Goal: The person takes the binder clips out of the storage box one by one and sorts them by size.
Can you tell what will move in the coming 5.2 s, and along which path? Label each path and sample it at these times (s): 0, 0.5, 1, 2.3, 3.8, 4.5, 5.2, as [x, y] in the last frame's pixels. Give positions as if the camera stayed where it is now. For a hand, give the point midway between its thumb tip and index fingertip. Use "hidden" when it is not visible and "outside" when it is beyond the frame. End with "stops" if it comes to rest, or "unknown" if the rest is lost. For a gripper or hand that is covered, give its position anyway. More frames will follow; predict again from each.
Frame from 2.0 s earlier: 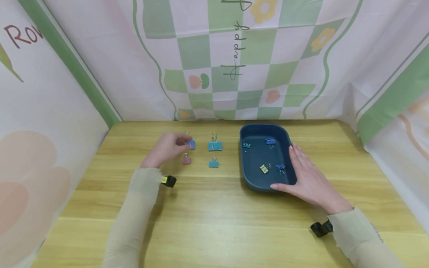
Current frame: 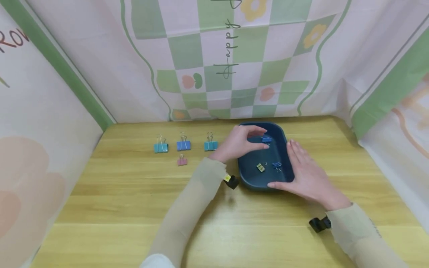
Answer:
medium blue binder clip: [266, 139] [266, 139] [266, 139] [269, 149] [238, 121] [184, 133] [161, 163]
left hand: [276, 139] [282, 128] [284, 128] [281, 144] [249, 117] [195, 129] [173, 158]

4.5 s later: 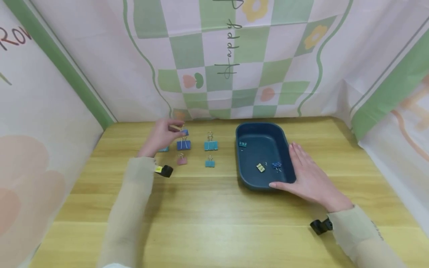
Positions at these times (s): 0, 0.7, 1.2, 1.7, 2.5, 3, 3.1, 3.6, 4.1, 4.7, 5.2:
medium blue binder clip: [184, 132] [162, 162] [158, 164] stops
yellow binder clip: [261, 167] [261, 167] [261, 167] [261, 167] [261, 167] [261, 167] [261, 167] [261, 167] [262, 168] [264, 164] [255, 148]
left hand: [195, 129] [173, 158] [170, 161] [178, 149] [247, 152] [271, 160] [273, 161] [279, 160] [275, 166] [278, 162] [269, 146]

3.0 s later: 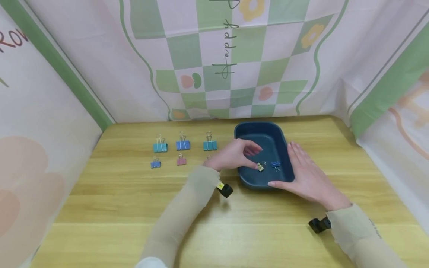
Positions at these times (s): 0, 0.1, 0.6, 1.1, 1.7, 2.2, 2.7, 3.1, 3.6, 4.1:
yellow binder clip: [259, 167] [259, 167] [259, 167] [260, 167] [263, 163] [253, 148] [235, 141] [217, 151] [209, 169] [209, 178]
left hand: [270, 159] [272, 160] [278, 159] [274, 165] [277, 161] [267, 145] [244, 138] [227, 148] [219, 167] [220, 175]

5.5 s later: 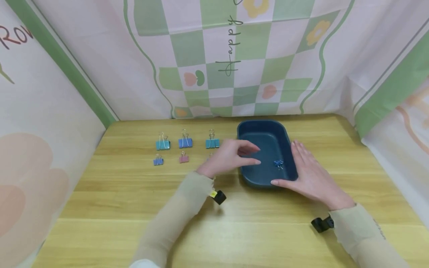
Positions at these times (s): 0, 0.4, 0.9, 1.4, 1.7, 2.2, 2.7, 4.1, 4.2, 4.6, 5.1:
small blue binder clip: [278, 162] [278, 162] hidden hidden hidden [281, 162] [280, 161] [224, 139] [216, 141] [199, 160] [191, 173]
left hand: [269, 158] [287, 160] [296, 156] [293, 159] [293, 161] [291, 156] [292, 160] [235, 137] [227, 141] [210, 158] [202, 170]

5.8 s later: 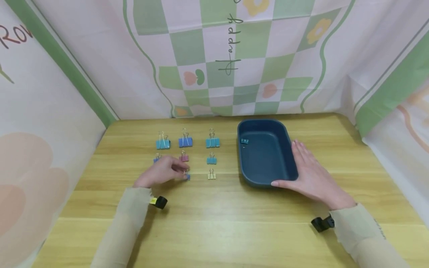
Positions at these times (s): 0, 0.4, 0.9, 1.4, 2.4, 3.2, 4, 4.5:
small teal binder clip: [245, 141] [245, 141] [245, 141] [245, 141] hidden hidden [267, 161] [267, 162]
left hand: [197, 173] [199, 166] [226, 158] [245, 149] [261, 134] [257, 138] [279, 153] [279, 160]

